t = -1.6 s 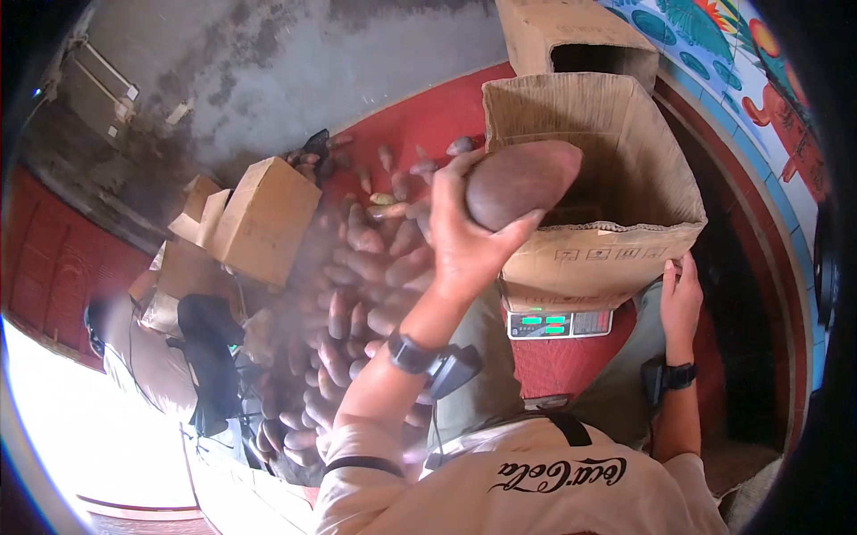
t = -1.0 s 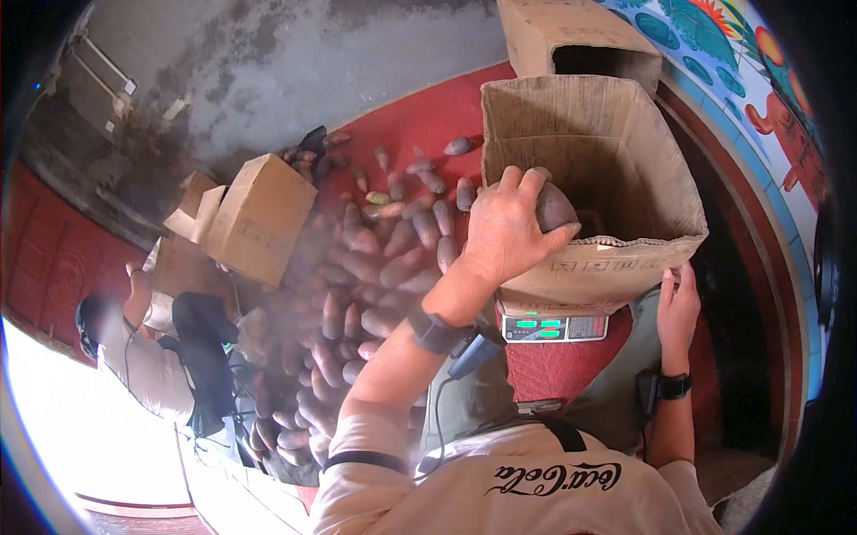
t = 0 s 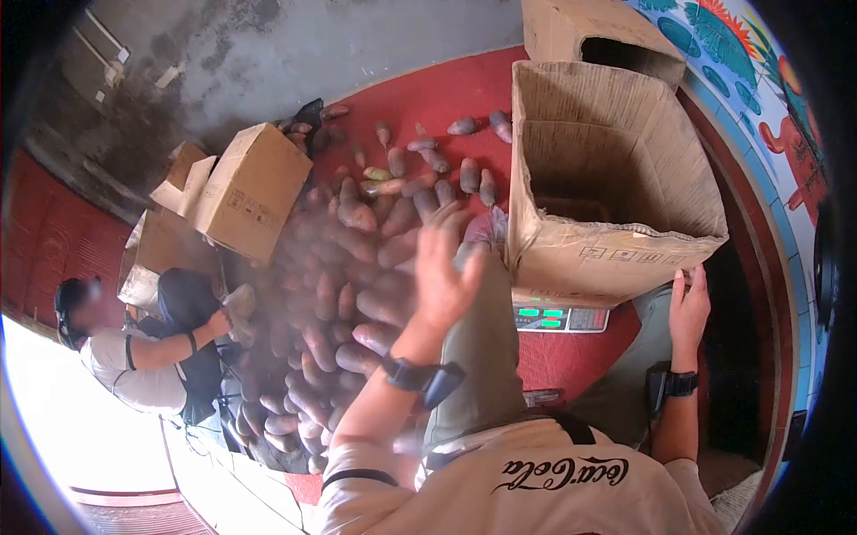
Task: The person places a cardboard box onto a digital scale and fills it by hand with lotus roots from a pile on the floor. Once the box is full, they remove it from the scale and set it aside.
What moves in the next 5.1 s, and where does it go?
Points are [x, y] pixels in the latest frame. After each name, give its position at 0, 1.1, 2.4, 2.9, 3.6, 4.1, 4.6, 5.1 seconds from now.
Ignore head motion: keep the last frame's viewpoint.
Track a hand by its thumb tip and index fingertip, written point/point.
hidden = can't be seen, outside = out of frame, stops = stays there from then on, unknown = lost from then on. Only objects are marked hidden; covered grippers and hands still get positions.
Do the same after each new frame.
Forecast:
plump pinkish-purple lotus root: hidden [408, 378] [458, 361] [457, 355] [387, 255] [565, 197] [590, 201] hidden
left hand: [479, 250]/[465, 213] [432, 395]/[418, 377] [464, 374]/[460, 360] [459, 372]/[452, 357] [410, 263]/[358, 249] [588, 223]/[523, 159] [602, 226]/[581, 165] [579, 250]/[577, 205]

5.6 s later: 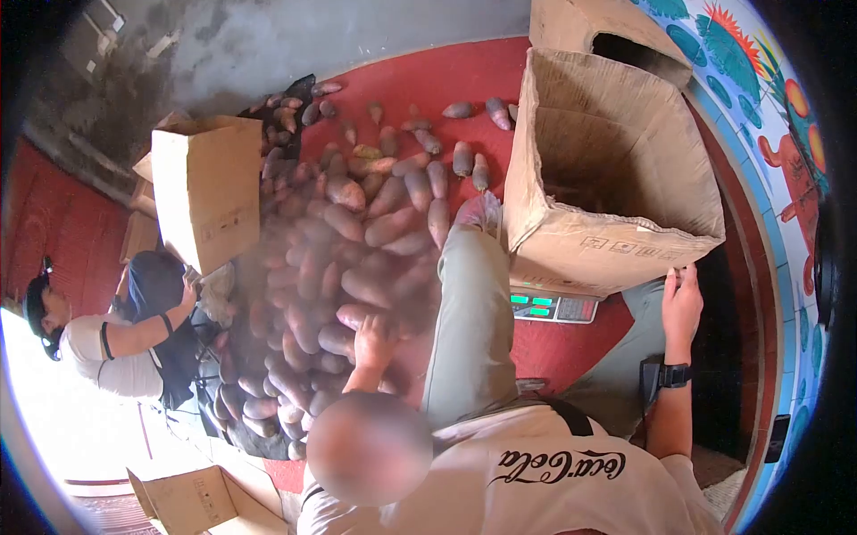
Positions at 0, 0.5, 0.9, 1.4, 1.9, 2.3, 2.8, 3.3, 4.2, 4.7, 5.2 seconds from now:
grey-brown lotus root: [376, 379] [376, 379] [374, 371] [378, 365] [397, 353] [368, 289] [514, 176] [614, 186] hidden hidden hidden
left hand: [393, 329]/[385, 316] [378, 396]/[370, 395] [382, 375]/[362, 370] [391, 368]/[363, 361] [414, 379]/[406, 370] [398, 307]/[375, 294] [534, 198]/[474, 138] [627, 209]/[613, 146] [418, 315]/[408, 297] [378, 413]/[372, 415] [384, 435]/[379, 433]

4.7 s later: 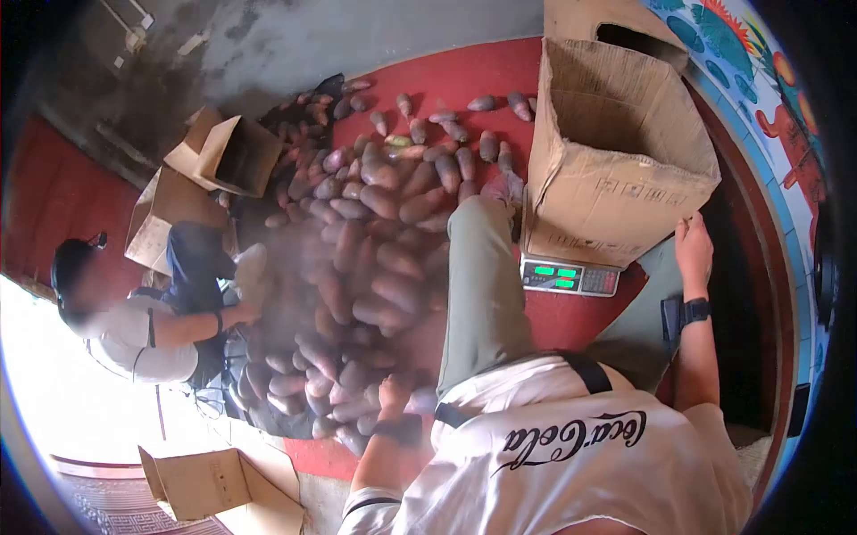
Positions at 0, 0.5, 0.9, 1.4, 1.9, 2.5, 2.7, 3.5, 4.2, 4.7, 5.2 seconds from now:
long reddish-brown lotus root: hidden [387, 388] [387, 388] [379, 377] [386, 380] [385, 303] [412, 227] [609, 139] hidden hidden hidden
left hand: [408, 380]/[402, 383] [412, 410]/[406, 409] [402, 410]/[376, 409] [385, 388]/[361, 389] [404, 391]/[379, 387] [398, 321]/[382, 318] [414, 245]/[376, 237] [619, 149]/[603, 107] [553, 183]/[549, 147] [424, 337]/[415, 328] [423, 410]/[408, 395]

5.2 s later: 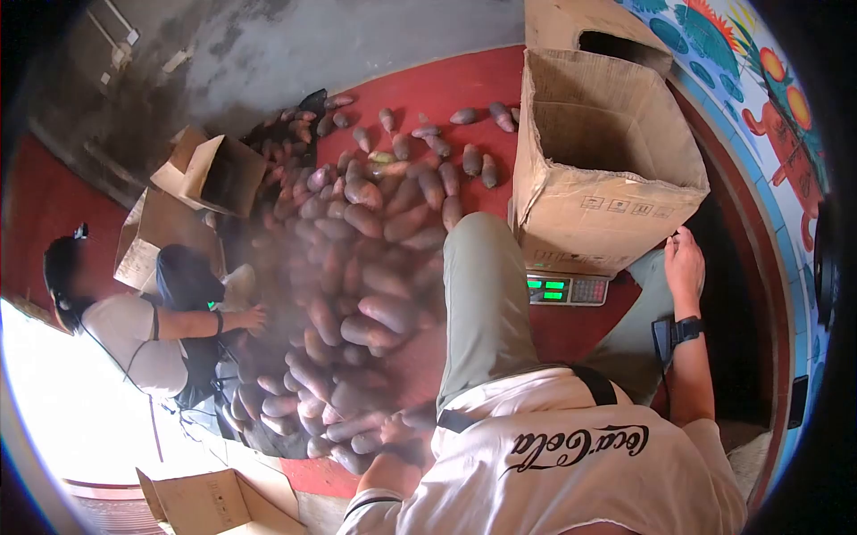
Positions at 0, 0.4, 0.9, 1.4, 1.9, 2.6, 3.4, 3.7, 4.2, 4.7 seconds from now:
large purple lotus root: [416, 417] [414, 417] [421, 414] [431, 415] [429, 406] [418, 413] [414, 411] [416, 414] [416, 417] [417, 337]
left hand: [417, 428]/[401, 414] [424, 433]/[406, 415] [410, 414]/[385, 415] [408, 408]/[393, 421] [415, 409]/[408, 408] [429, 406]/[423, 405] [434, 403]/[428, 401] [435, 401]/[429, 398] [433, 403]/[427, 399] [410, 354]/[408, 349]

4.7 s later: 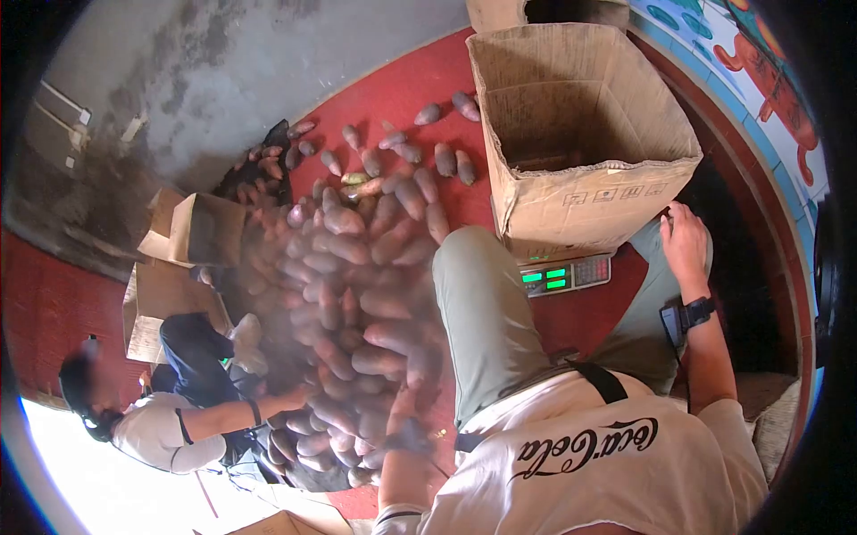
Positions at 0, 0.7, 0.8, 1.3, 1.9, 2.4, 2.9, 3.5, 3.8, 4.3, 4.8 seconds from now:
large purple lotus root: [423, 364] [460, 173] [490, 144] [603, 125] [604, 161] hidden hidden hidden hidden hidden hidden
left hand: [421, 379]/[420, 373] [470, 223]/[437, 177] [502, 196]/[454, 147] [595, 175]/[559, 95] [585, 155]/[582, 137] [593, 188]/[597, 157] [406, 279]/[394, 269] [397, 366]/[374, 363] [388, 360]/[367, 360] [377, 401]/[348, 402] unknown

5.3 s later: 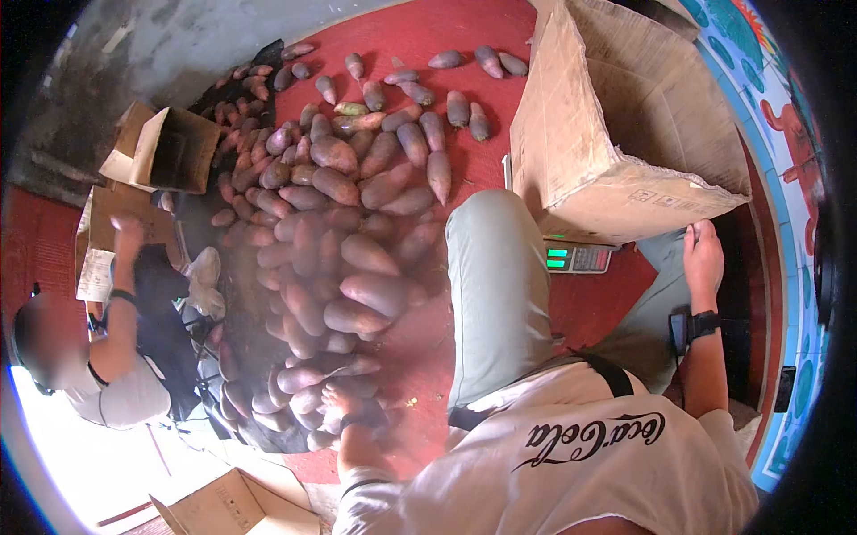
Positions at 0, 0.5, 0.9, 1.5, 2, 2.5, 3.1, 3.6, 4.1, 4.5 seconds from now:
thick brown lotus root with rough end: hidden [371, 381] [383, 314] [397, 189] [671, 120] [681, 142] hidden hidden hidden hidden
left hand: [356, 396]/[325, 387] [386, 381]/[356, 382] [401, 321]/[369, 310] [400, 197]/[340, 187] [690, 165]/[640, 58] [685, 175]/[665, 100] [675, 184]/[677, 134] [432, 188]/[413, 169] [389, 270]/[372, 265] [396, 291]/[382, 275]

